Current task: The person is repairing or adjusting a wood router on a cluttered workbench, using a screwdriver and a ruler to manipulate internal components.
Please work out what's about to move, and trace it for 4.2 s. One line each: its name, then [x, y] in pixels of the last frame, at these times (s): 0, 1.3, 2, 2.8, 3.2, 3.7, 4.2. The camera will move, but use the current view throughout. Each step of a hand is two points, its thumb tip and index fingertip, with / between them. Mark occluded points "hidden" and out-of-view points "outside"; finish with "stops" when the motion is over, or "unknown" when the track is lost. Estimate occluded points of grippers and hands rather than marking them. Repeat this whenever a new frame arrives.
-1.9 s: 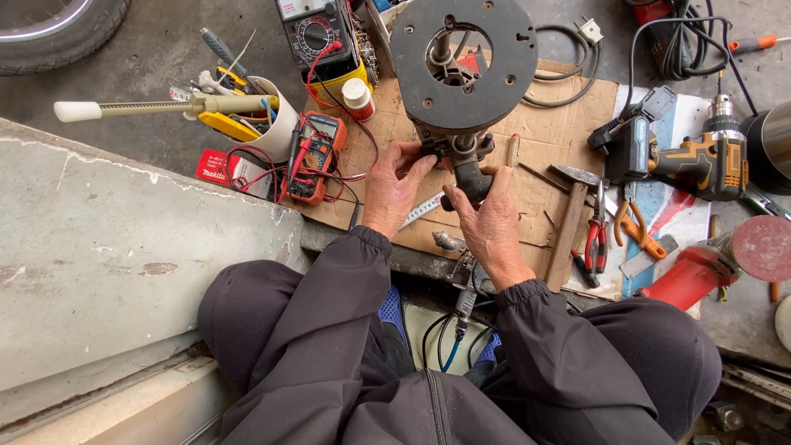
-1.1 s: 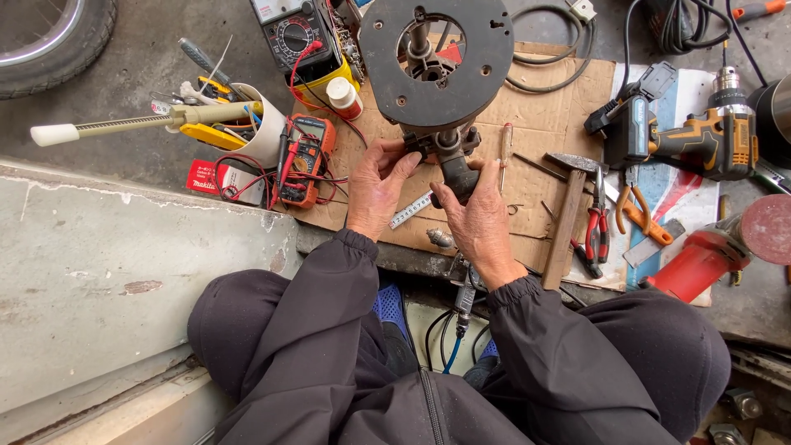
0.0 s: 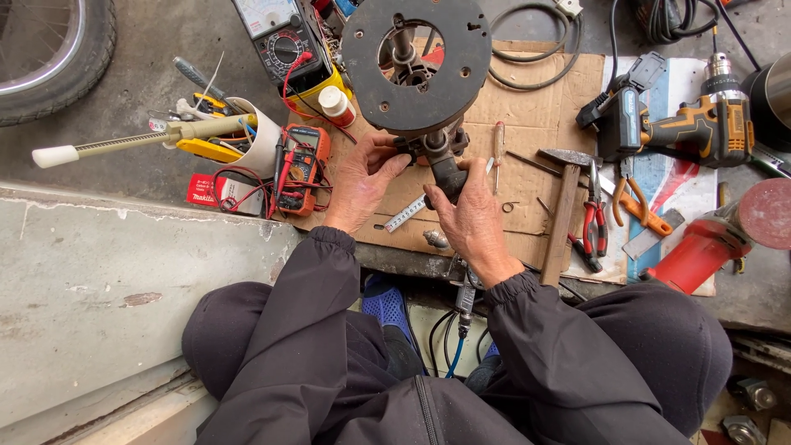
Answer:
left hand: [409, 157]/[400, 141] [411, 164]/[402, 145] [412, 161]/[400, 140] [410, 173]/[401, 146] [402, 198]/[374, 146] [398, 153]/[400, 140] [389, 145]/[396, 140]

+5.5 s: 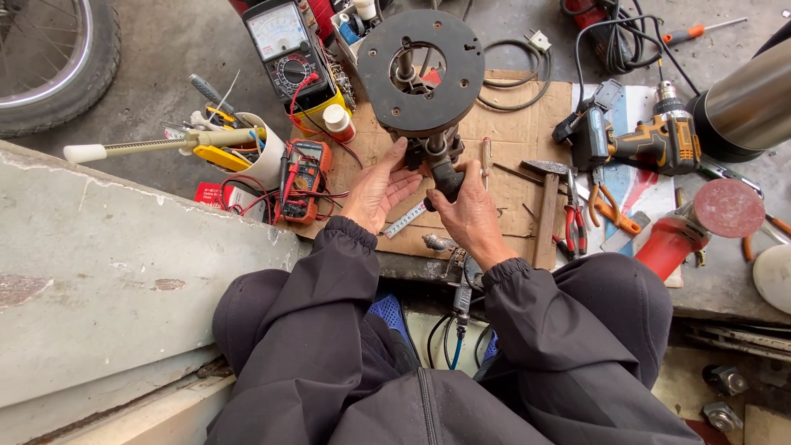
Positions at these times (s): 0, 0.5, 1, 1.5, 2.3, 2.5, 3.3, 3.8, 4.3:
left hand: [404, 139]/[408, 161] [403, 137]/[405, 159] [405, 140]/[408, 160] [423, 170]/[404, 152] [419, 176]/[404, 153] [419, 176]/[403, 153] [415, 171]/[406, 155] stops

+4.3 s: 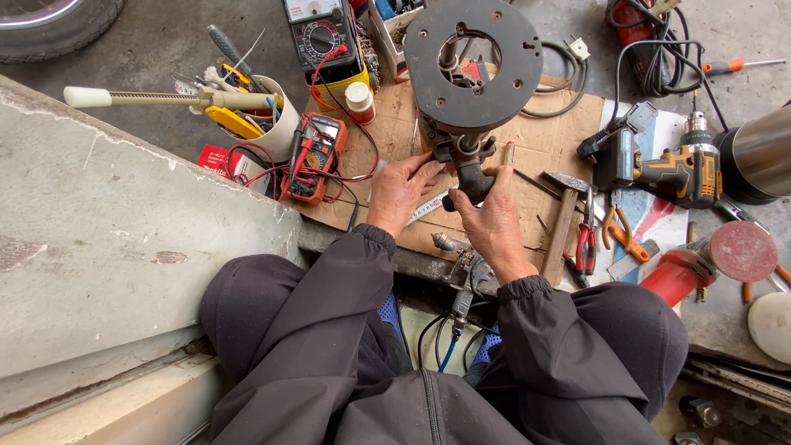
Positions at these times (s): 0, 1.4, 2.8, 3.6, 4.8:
small wire coil spring: hidden [526, 216] hidden [499, 202] [484, 177]
left hand: [441, 164]/[437, 155] [445, 149]/[433, 149] [445, 163]/[433, 149] [438, 158]/[430, 148] [419, 134]/[433, 148]
right hand: [449, 193]/[482, 174] [454, 192]/[485, 172] [504, 221]/[515, 220] [503, 201]/[509, 195] [479, 184]/[483, 171]

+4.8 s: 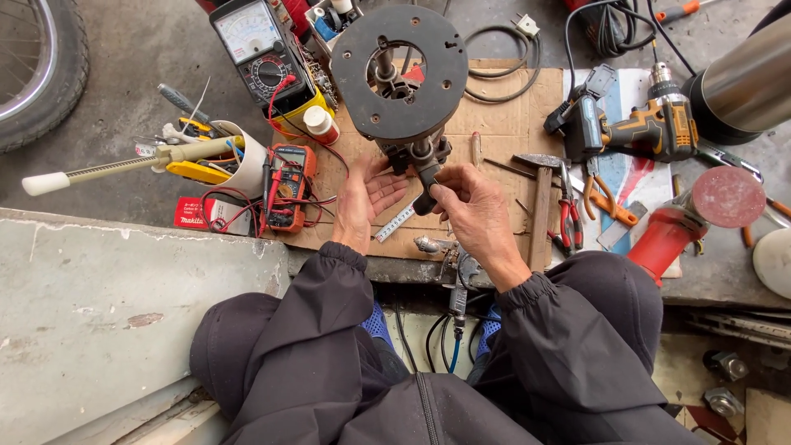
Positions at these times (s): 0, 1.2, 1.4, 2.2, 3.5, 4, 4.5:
small black lock lever: [399, 159] [401, 167] [401, 168] [398, 166] [355, 249] [356, 275] [353, 262]
small wire coil spring: [434, 183] hidden hidden hidden [396, 221] [375, 255] [364, 259]
left hand: [368, 152]/[390, 161] [411, 179]/[390, 153] [408, 183]/[387, 156] [410, 174]/[391, 160] [344, 261]/[349, 224] [346, 290]/[350, 248] [346, 274]/[347, 238]
right hand: [435, 189]/[437, 175] [436, 188]/[439, 176] [436, 188]/[438, 176] [434, 191]/[437, 179] [410, 212]/[415, 194] [389, 245]/[395, 222] [385, 259]/[384, 236]

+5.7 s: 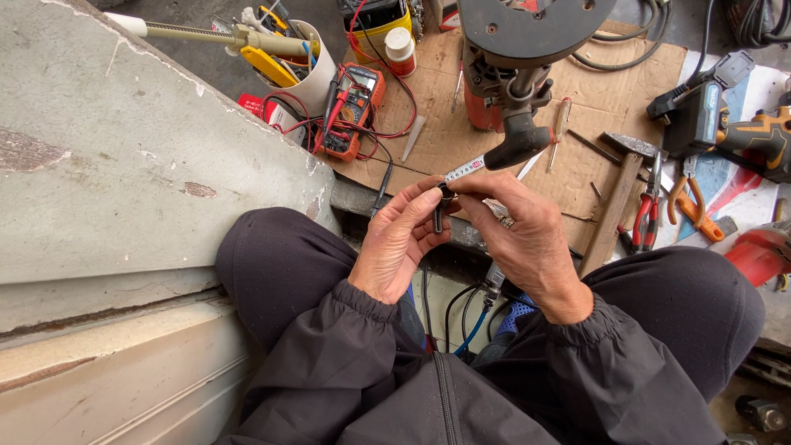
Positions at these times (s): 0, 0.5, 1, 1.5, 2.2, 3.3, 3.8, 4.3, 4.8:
small wire coil spring: [451, 190] [454, 191] [461, 196] [458, 206] [456, 210] [450, 191] [447, 198] stops
left hand: [434, 195]/[439, 180] [441, 196]/[441, 175] [439, 196]/[451, 181] [444, 202]/[454, 186] [449, 211]/[449, 192] [441, 199]/[440, 182] [427, 195]/[443, 186] [432, 201]/[440, 187] [450, 213]/[439, 183]
right hand: [459, 201]/[448, 187] [471, 185]/[469, 190] [475, 184]/[475, 193] [469, 200]/[473, 212] [469, 210]/[469, 212] [465, 188]/[463, 183] [460, 188]/[459, 190] stops

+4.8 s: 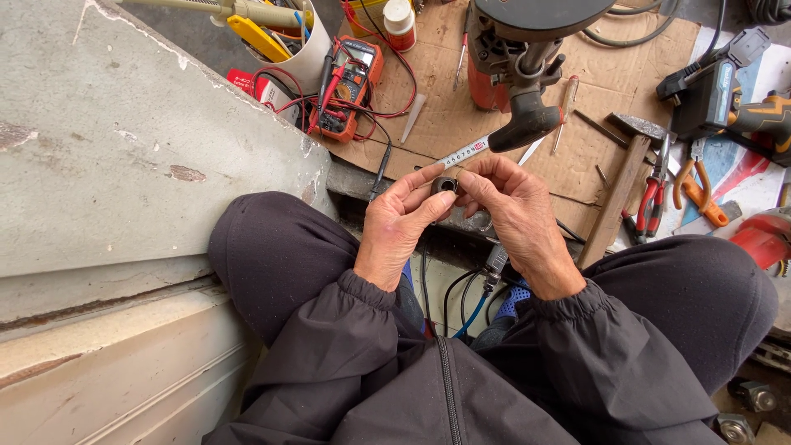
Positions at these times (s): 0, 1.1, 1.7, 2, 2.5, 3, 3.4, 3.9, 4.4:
small black lock lever: [445, 187] [460, 137] [474, 91] [478, 88] [481, 82] [486, 78] [487, 78] [487, 77] [492, 73]
left hand: [452, 198]/[440, 165] [471, 140]/[451, 120] [487, 97]/[473, 73] [485, 99]/[475, 73] [484, 95]/[477, 69] [488, 93]/[480, 69] [488, 90]/[481, 70] stops
right hand: [462, 175]/[462, 177] [487, 146]/[489, 122] [469, 132]/[475, 111] [461, 133]/[469, 117] [462, 131]/[475, 113] [463, 129]/[471, 111] [486, 126]/[477, 118] [522, 104]/[538, 94] [519, 109]/[546, 92]

